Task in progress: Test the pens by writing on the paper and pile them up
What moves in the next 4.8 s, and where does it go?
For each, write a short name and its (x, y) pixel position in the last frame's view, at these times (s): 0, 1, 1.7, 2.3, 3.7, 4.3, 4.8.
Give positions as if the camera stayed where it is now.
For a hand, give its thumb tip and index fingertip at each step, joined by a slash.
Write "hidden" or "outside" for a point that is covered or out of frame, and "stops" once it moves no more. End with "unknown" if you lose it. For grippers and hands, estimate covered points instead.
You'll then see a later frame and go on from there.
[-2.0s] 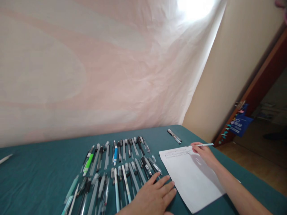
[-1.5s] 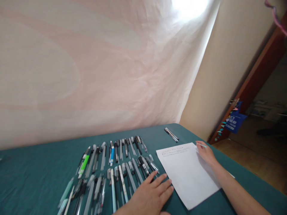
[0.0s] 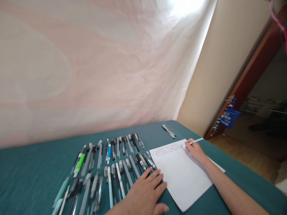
white pen with pale blue end: (194, 142) (195, 142) (195, 142) (171, 148) (151, 173) (147, 172) (148, 176)
left hand: (169, 212)/(170, 185) (170, 211)/(171, 184) (170, 212)/(171, 185) (166, 206)/(165, 182) (126, 147)/(127, 151) (132, 150)/(132, 152) (133, 152)/(134, 154)
right hand: (186, 143)/(188, 147) (187, 143)/(188, 147) (187, 143)/(188, 147) (166, 147)/(162, 147) (145, 164)/(138, 160) (142, 165)/(139, 164) (144, 167)/(140, 166)

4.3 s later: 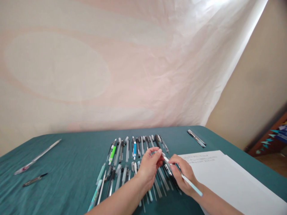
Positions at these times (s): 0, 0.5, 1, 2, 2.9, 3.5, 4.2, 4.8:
white pen with pale blue end: (182, 176) (185, 180) (171, 156) (192, 137) (196, 138) stops
translucent gray pen: hidden hidden hidden hidden hidden hidden (157, 154) (165, 153)
black ink refill: hidden hidden hidden (177, 167) (177, 167) (177, 165) (179, 166) (177, 156)
left hand: (161, 150)/(161, 152) (164, 152)/(163, 154) (153, 142)/(152, 143) (167, 171)/(170, 162) (168, 171)/(170, 166) (167, 168)/(170, 166) (163, 148)/(165, 151) (169, 152)/(171, 155)
right hand: (173, 167)/(169, 165) (175, 169)/(171, 168) (174, 159)/(169, 158) (197, 140)/(197, 143) (177, 160)/(175, 155) (178, 164)/(175, 161) (175, 162)/(177, 165) (179, 158)/(181, 162)

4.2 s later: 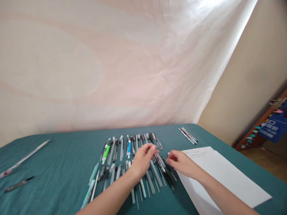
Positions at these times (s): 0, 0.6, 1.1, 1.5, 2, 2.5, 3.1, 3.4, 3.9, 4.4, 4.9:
translucent gray pen: (150, 153) (158, 151) (166, 159) (165, 159) (159, 155) (158, 153) (161, 155) (166, 159) (169, 161) (169, 161) (158, 153)
black ink refill: (171, 164) (170, 154) (175, 142) (170, 146) (160, 145) (158, 144) (163, 147) (169, 153) (172, 154) (171, 155) (160, 145)
left hand: (156, 146)/(158, 150) (161, 150)/(164, 153) (169, 161)/(171, 165) (169, 160)/(172, 166) (162, 153)/(165, 153) (160, 152)/(163, 148) (164, 156)/(167, 154) (168, 162)/(171, 164) (169, 165)/(174, 166) (169, 164)/(173, 166) (161, 154)/(164, 151)
right hand: (168, 159)/(169, 163) (172, 155)/(173, 159) (174, 146)/(171, 143) (168, 152)/(166, 150) (164, 158)/(162, 160) (166, 162)/(162, 161) (167, 154)/(167, 155) (182, 139)/(180, 139) (180, 143)/(178, 142) (177, 148)/(175, 144) (164, 158)/(164, 158)

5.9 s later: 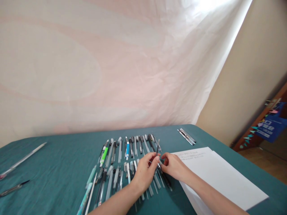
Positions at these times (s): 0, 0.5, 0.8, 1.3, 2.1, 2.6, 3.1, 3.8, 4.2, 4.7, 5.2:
translucent gray pen: (157, 155) (160, 158) (161, 159) (161, 160) (161, 159) stops
black ink refill: (158, 148) (162, 151) (163, 153) (164, 154) hidden hidden hidden hidden hidden hidden hidden
frosted pen tip section: (163, 160) (173, 141) (172, 139) (170, 144) (164, 149) (164, 149) (164, 149) (164, 151) stops
left hand: (159, 157)/(161, 156) (161, 161)/(165, 161) (162, 161)/(165, 162) (162, 162)/(166, 165) (161, 161)/(167, 165) (162, 161)/(165, 167) (161, 160)/(164, 166) (161, 160)/(163, 167) (161, 160)/(163, 168) (162, 160)/(164, 167) (161, 161)/(163, 163)
right hand: (162, 164)/(162, 161) (174, 142)/(172, 142) (174, 141)/(171, 140) (171, 145)/(168, 145) (162, 155)/(164, 156) (165, 151)/(164, 149) (166, 150)/(164, 150) (168, 146)/(164, 145) (167, 148)/(164, 147) (167, 147)/(164, 146) (168, 146)/(162, 145)

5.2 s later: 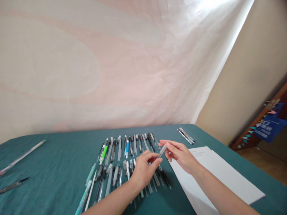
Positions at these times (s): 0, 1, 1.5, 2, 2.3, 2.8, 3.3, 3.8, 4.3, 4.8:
translucent gray pen: (159, 156) (151, 153) (152, 157) (148, 160) (149, 161) (164, 168) (210, 144) (225, 148) (222, 150) (219, 149)
frosted pen tip section: (163, 150) (145, 137) (146, 141) (144, 146) (146, 146) (155, 151) (198, 144) hidden hidden hidden
left hand: (160, 159)/(162, 161) (151, 145)/(153, 145) (148, 143)/(151, 142) (143, 142)/(146, 142) (146, 143)/(149, 144) (151, 147)/(158, 148) (192, 214)/(188, 185) (195, 214)/(189, 185) (193, 212)/(187, 186) (192, 210)/(185, 185)
right hand: (168, 144)/(161, 143) (159, 169)/(151, 160) (156, 174)/(149, 165) (153, 184)/(147, 171) (152, 188)/(148, 176) (161, 169)/(154, 160) (204, 141)/(202, 140) (217, 146)/(214, 144) (210, 146)/(209, 146) (206, 150)/(207, 154)

